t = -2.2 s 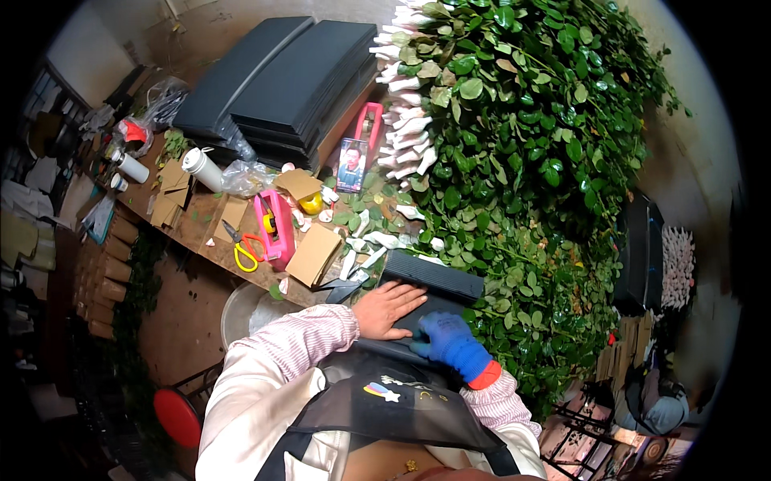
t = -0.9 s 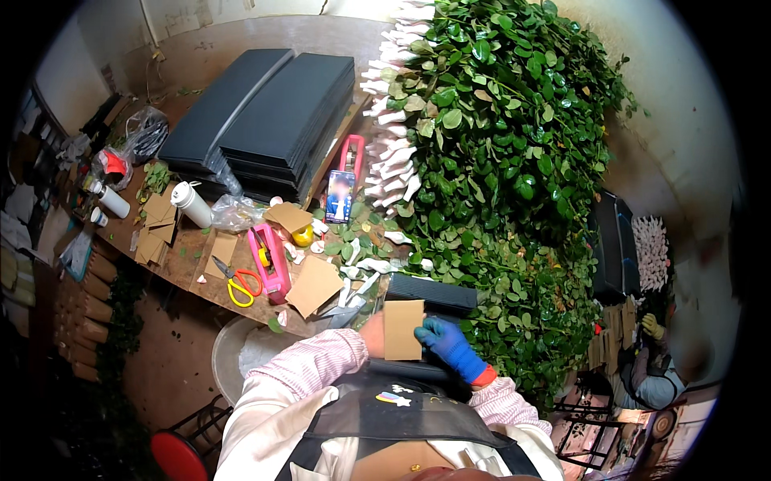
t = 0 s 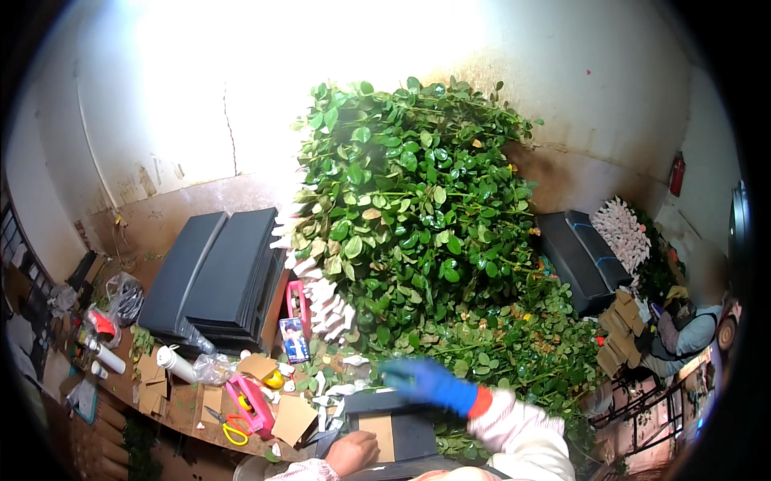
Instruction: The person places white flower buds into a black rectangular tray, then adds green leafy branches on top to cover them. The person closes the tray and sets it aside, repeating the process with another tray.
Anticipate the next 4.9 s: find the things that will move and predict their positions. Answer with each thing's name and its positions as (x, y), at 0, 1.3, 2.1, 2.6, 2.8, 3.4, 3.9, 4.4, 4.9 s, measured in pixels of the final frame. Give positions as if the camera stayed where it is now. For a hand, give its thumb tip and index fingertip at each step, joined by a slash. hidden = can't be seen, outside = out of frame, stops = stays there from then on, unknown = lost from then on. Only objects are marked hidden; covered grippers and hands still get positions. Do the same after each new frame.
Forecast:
leafy rose stem with pale bud: hidden hidden (444, 347) (425, 373) (450, 358) (458, 445) (442, 448) hidden hidden
leafy rose stem with pale bud: hidden hidden hidden hidden hidden hidden (430, 344) (463, 426) (467, 437)
left hand: (376, 451)/(376, 446) (381, 448)/(381, 443) (376, 448)/(377, 441) (375, 454)/(377, 435) (377, 457)/(378, 431) (369, 463)/(376, 451) (366, 467)/(371, 455) (369, 464)/(372, 430) (368, 466)/(373, 445)
right hand: (387, 384)/(380, 369) (439, 280)/(432, 267) (447, 347)/(447, 343) (472, 362)/(456, 355) (518, 359)/(507, 347) (494, 439)/(492, 434) (445, 344)/(440, 343) (504, 418)/(493, 415) (461, 368)/(459, 364)

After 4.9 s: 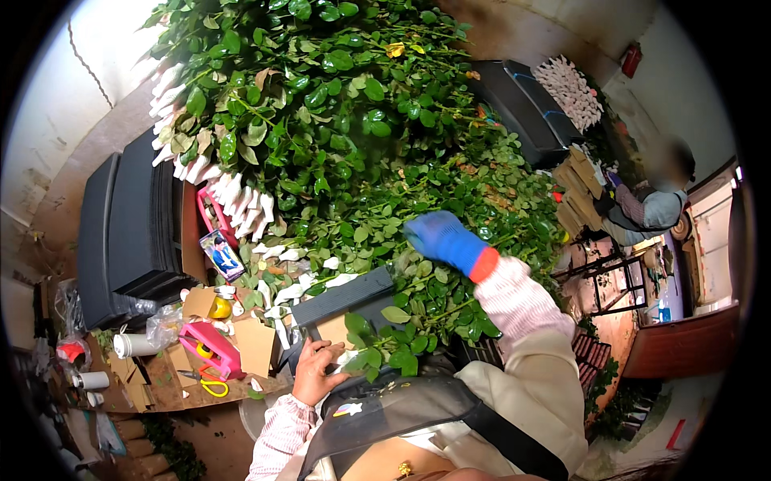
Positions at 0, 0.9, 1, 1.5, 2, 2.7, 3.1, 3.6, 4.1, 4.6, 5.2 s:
leafy rose stem with pale bud: (404, 238) (375, 227) (388, 238) (441, 304) (411, 325) hidden hidden hidden hidden hidden hidden
leafy rose stem with pale bud: hidden hidden hidden hidden (321, 161) (303, 188) (370, 200) (371, 206) (348, 221) stops
bunch of leafy roses: hidden hidden hidden hidden hidden hidden hidden outside outside (253, 5) (254, 25)
left hand: (347, 377)/(343, 352) (348, 359)/(346, 350) (350, 358)/(347, 349) (350, 361)/(343, 335) (344, 347)/(341, 335) (348, 347)/(343, 335) (350, 345)/(346, 339) (348, 346)/(346, 341) (349, 350)/(344, 342) (349, 352)/(343, 342) (350, 345)/(348, 339)
right hand: (413, 239)/(409, 234) (460, 198)/(452, 189) (487, 210)/(480, 199) (506, 281)/(501, 273) (298, 165)/(313, 130) (366, 171)/(333, 157) (414, 202)/(400, 191) (407, 199)/(399, 193) (288, 40)/(271, 8) (273, 25)/(267, 20) (324, 73)/(325, 35)

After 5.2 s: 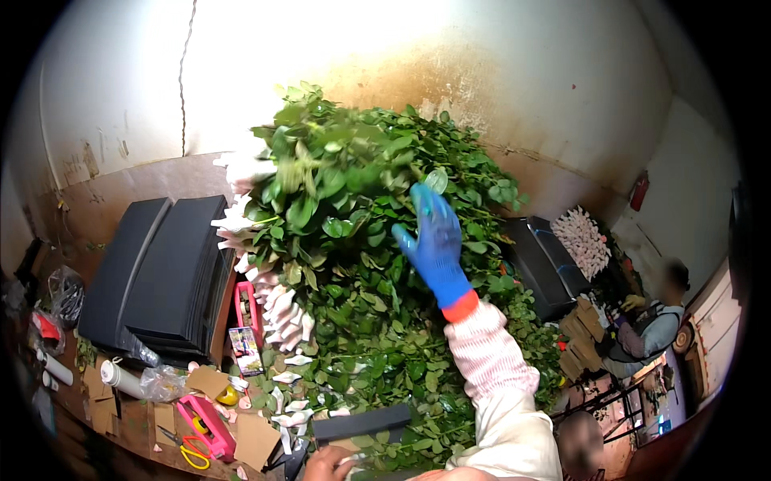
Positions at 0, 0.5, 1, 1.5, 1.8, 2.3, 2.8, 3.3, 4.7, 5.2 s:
bunch of leafy roses: (361, 162) (381, 180) hidden hidden hidden hidden hidden hidden hidden hidden
leafy rose stem with pale bud: hidden (390, 234) (438, 425) (448, 428) (446, 435) (439, 438) hidden hidden hidden hidden
leafy rose stem with pale bud: hidden hidden hidden hidden hidden (408, 315) (442, 420) (427, 434) (430, 423) (426, 428)
left hand: (361, 462)/(357, 457) (355, 461)/(350, 454) (346, 463)/(338, 442) (351, 462)/(348, 443) (349, 462)/(347, 444) (350, 462)/(344, 437) (354, 465)/(351, 439) (352, 458)/(348, 435) (337, 445)/(337, 453) (331, 461)/(322, 462)
right hand: (402, 227)/(413, 193) (454, 272)/(447, 246) (485, 416)/(472, 409) (474, 429)/(473, 420) (487, 395)/(479, 382) (451, 316)/(446, 301) (501, 406)/(489, 396) (382, 454)/(381, 436) (372, 441)/(385, 436) (372, 455)/(377, 432)

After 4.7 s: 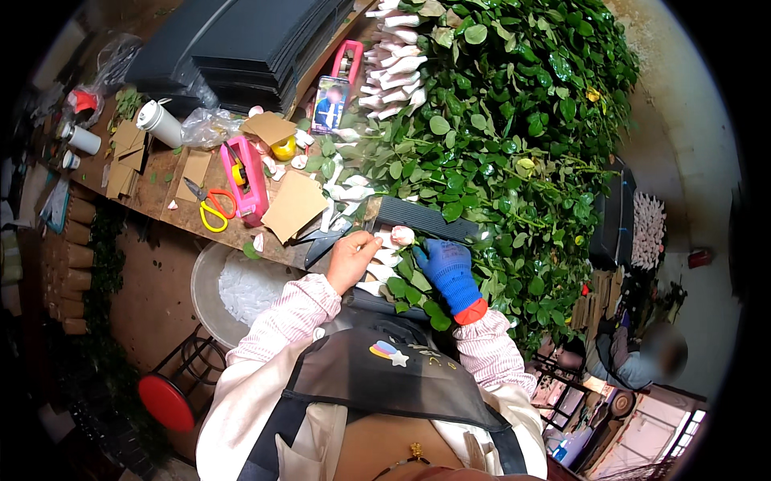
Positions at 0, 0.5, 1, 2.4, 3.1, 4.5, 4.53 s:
left hand: (379, 240)/(373, 251) (366, 256)/(353, 255) (359, 245)/(352, 252) (362, 271)/(358, 283) (358, 278)/(373, 235) (385, 280)/(383, 244) (385, 279)/(384, 245)
right hand: (413, 252)/(427, 252) (406, 267)/(420, 244) (406, 264)/(420, 244) (395, 285)/(399, 282) (399, 295)/(400, 284) (398, 271)/(405, 259) (398, 271)/(405, 260)

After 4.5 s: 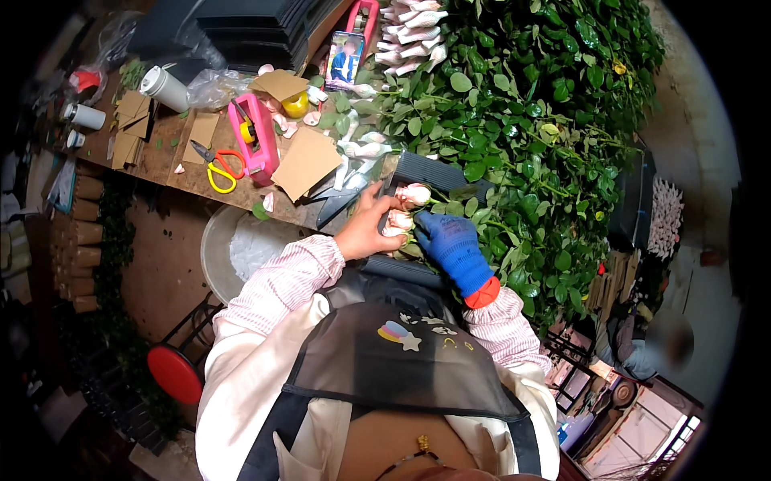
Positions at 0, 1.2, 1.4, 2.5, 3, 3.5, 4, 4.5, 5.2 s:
brown cardboard piece: (306, 164) (306, 164) (306, 164) (399, 208) (407, 222) (404, 224) (415, 208) (408, 199) hidden
leafy rose stem with pale bud: (500, 222) (489, 235) (488, 233) hidden hidden hidden hidden hidden hidden
left hand: (402, 241)/(400, 205) (403, 219)/(396, 200) (401, 218)/(396, 200) (367, 201)/(372, 200) (404, 244)/(419, 199) (396, 254)/(411, 201) (409, 211)/(414, 192) (399, 243)/(420, 227) (395, 230)/(393, 221)
right hand: (415, 234)/(422, 222) (426, 218)/(420, 193) (421, 215)/(416, 190) (422, 229)/(419, 210) (420, 229)/(422, 229) (431, 299)/(436, 300) (420, 240)/(429, 216) (433, 204)/(439, 189) (436, 228)/(422, 205)

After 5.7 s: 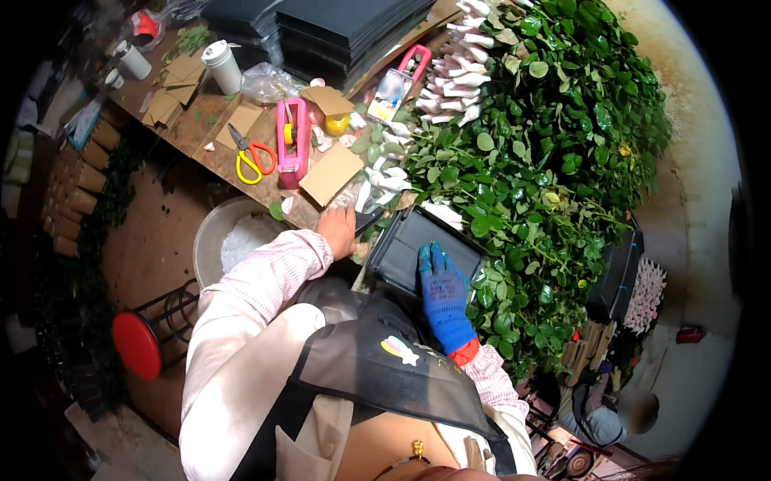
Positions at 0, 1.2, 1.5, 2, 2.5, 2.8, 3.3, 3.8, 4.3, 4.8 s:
black corrugated wrapping sheet: (424, 255) (422, 255) (423, 253) (421, 255) (425, 254) (441, 261) (437, 262) stops
black stapler: (365, 220) hidden hidden hidden hidden (406, 254) (484, 298) (464, 305) stops
left hand: (349, 238)/(346, 211) (344, 257)/(345, 250) (357, 253)/(356, 246) (367, 194)/(373, 188) (364, 195)/(375, 185) (404, 288)/(404, 233) (424, 294)/(468, 251) (424, 290)/(453, 261) stops
right hand: (433, 275)/(427, 247) (439, 279)/(429, 249) (439, 277)/(431, 248) (433, 277)/(429, 249) (428, 282)/(431, 250) (375, 298)/(417, 239) (460, 306)/(471, 293) (451, 328)/(474, 310) (458, 332)/(478, 311) (453, 324)/(472, 304)

